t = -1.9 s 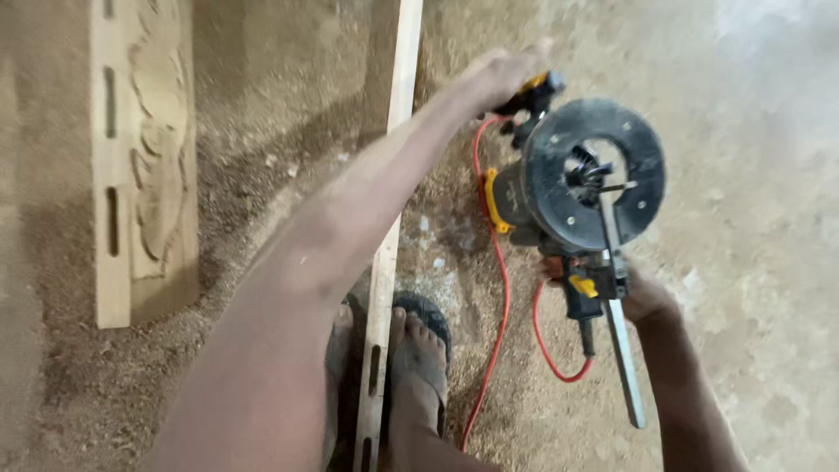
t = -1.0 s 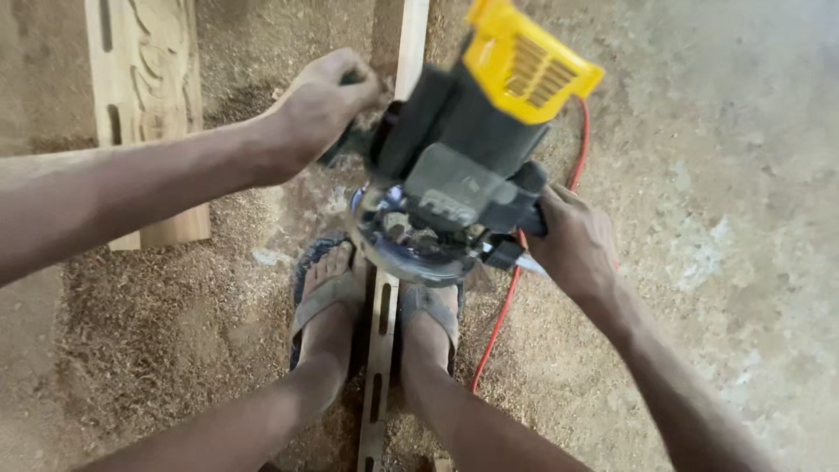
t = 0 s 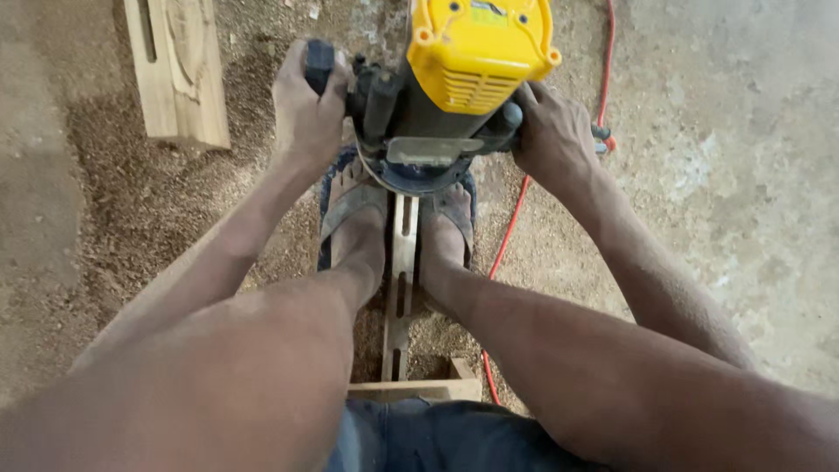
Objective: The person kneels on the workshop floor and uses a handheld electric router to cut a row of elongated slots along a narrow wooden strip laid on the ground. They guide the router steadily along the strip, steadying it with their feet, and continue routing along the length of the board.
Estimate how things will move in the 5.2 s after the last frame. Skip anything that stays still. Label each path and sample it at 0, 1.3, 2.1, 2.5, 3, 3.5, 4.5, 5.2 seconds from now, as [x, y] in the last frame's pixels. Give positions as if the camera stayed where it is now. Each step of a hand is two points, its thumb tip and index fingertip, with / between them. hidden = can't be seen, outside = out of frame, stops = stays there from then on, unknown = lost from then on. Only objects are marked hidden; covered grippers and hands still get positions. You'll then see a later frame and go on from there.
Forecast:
yellow and black electric router: [446, 85] [442, 108] [419, 108] [432, 81] [426, 105] [421, 115] [422, 120] [429, 125]
left hand: [342, 61]/[331, 67] [338, 82]/[317, 49] unknown
right hand: [515, 134]/[510, 90] [511, 132]/[510, 119] [490, 123]/[498, 94] [498, 129]/[504, 91] [514, 131]/[508, 117] [504, 133]/[505, 124] [503, 146]/[502, 129] [501, 155]/[505, 125]

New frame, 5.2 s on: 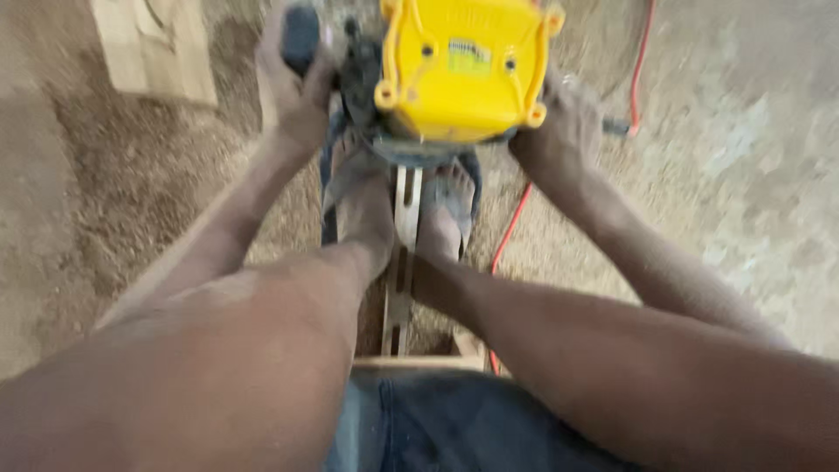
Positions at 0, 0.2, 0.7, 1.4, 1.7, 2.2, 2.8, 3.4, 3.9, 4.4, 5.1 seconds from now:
yellow and black electric router: [443, 79] [442, 74] [455, 23] [447, 25] [451, 65] [445, 50] [442, 45] [440, 68] [439, 75] [441, 66] [441, 37]
left hand: [339, 38]/[322, 36] [339, 36]/[322, 32] outside/[321, 5] [329, 3]/[318, 11] [336, 14]/[325, 20] [331, 1]/[325, 7] outside/[329, 9] [333, 17]/[321, 8] [336, 12]/[321, 2] [330, 4]/[322, 3] outside
right hand: [523, 117]/[530, 81] [526, 112]/[527, 80] [546, 90]/[534, 50] [534, 90]/[532, 63] [526, 103]/[526, 75] [530, 98]/[524, 60] [532, 83]/[535, 66] [528, 106]/[527, 66] [527, 104]/[525, 72] [523, 99]/[519, 73] [518, 81]/[535, 55]

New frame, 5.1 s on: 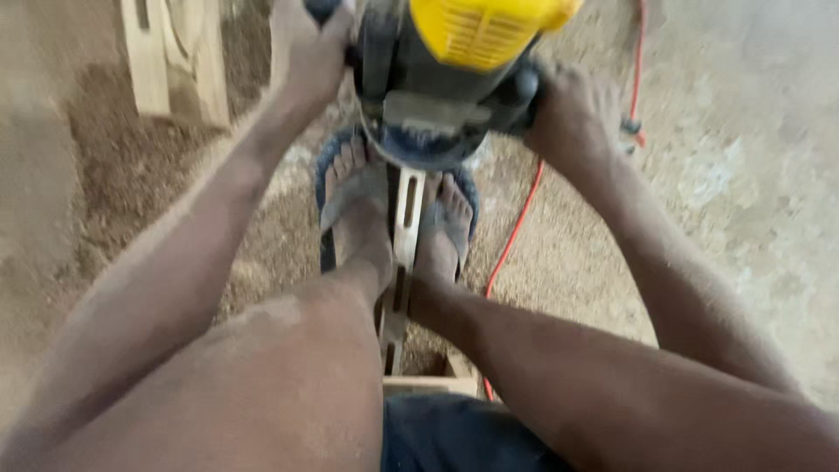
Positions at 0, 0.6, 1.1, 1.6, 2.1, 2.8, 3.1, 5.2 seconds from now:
yellow and black electric router: [448, 72] [450, 92] [454, 70] [454, 71] [456, 68] [457, 76] [454, 61] [439, 62]
right hand: [518, 114]/[534, 92] [527, 115]/[533, 96] [522, 109]/[530, 79] [523, 109]/[534, 83] [521, 107]/[534, 72] [524, 118]/[522, 96] [520, 100]/[530, 73] [513, 90]/[535, 48]

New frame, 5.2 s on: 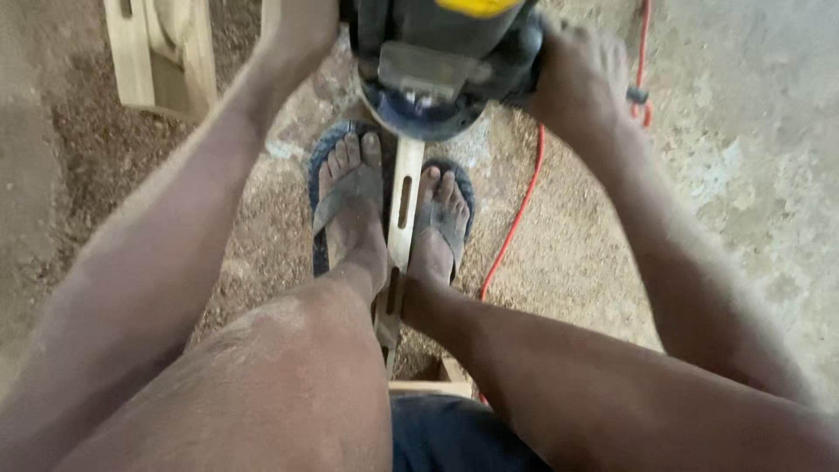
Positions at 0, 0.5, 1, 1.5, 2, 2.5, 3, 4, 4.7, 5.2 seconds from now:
yellow and black electric router: [439, 55] [441, 53] [443, 49] [446, 36] [451, 37] [447, 160] [455, 90] outside outside [457, 2]
right hand: [515, 86]/[537, 42] [518, 83]/[539, 49] [516, 84]/[537, 40] [518, 75]/[538, 41] [522, 91]/[524, 64] [503, 184]/[512, 163] [513, 131]/[523, 103] [541, 40]/[545, 10] [541, 43]/[541, 11] [535, 55]/[539, 39]

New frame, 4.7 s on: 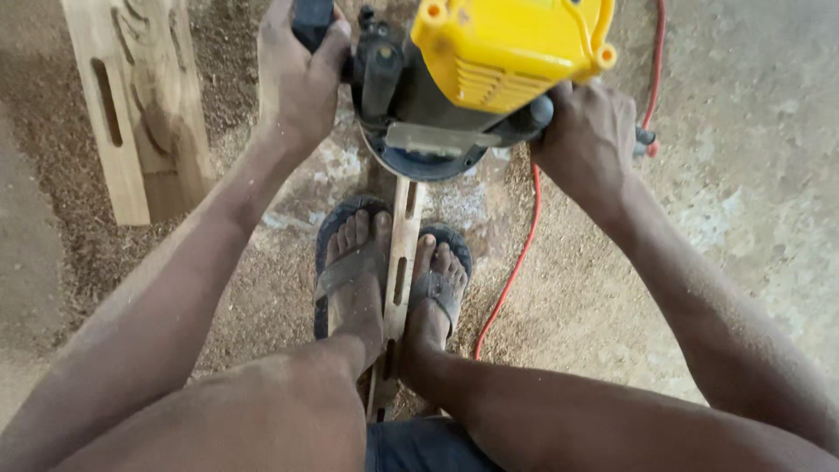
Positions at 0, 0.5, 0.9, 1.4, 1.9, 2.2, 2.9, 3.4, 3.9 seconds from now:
yellow and black electric router: [465, 79] [454, 78] [459, 86] [486, 168] [491, 178] [456, 113] [455, 70] [458, 41] [454, 65]
left hand: [342, 26]/[331, 21] [339, 44]/[327, 35] [339, 113]/[312, 90] [373, 277]/[361, 246] [369, 271]/[370, 231] [266, 162]/[256, 167] outside/[324, 30] outside/[315, 16] [339, 2]/[324, 30]
right hand: [540, 115]/[541, 86] [534, 119]/[539, 103] [530, 128]/[525, 86] [519, 187]/[528, 155] [524, 180]/[534, 152] [523, 147]/[531, 118] [533, 113]/[534, 86] [540, 101]/[541, 63] [535, 122]/[534, 94]

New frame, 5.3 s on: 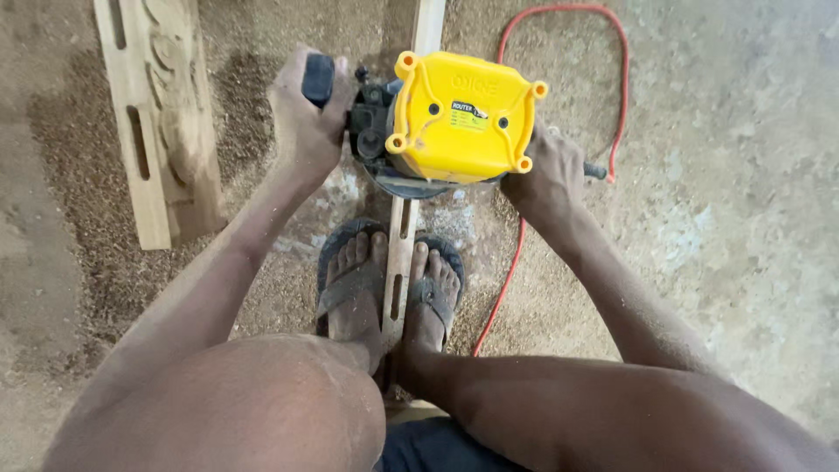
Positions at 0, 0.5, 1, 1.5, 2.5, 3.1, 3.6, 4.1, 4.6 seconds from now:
yellow and black electric router: [443, 125] [449, 101] [452, 90] [449, 93] [450, 78] [456, 81] [453, 86] [450, 80] [450, 78]
left hand: [346, 55]/[331, 76] [344, 54]/[328, 70] [344, 39]/[336, 52] [345, 36]/[330, 51] [347, 18]/[333, 41] [345, 25]/[333, 39] [347, 19]/[334, 23] [348, 16]/[332, 26] [346, 14]/[336, 33]
right hand: [511, 151]/[511, 125] [514, 141]/[518, 127] [519, 138]/[521, 118] [517, 128]/[518, 114] [515, 127]/[521, 101] [518, 125]/[523, 110] [514, 116]/[522, 97] stops

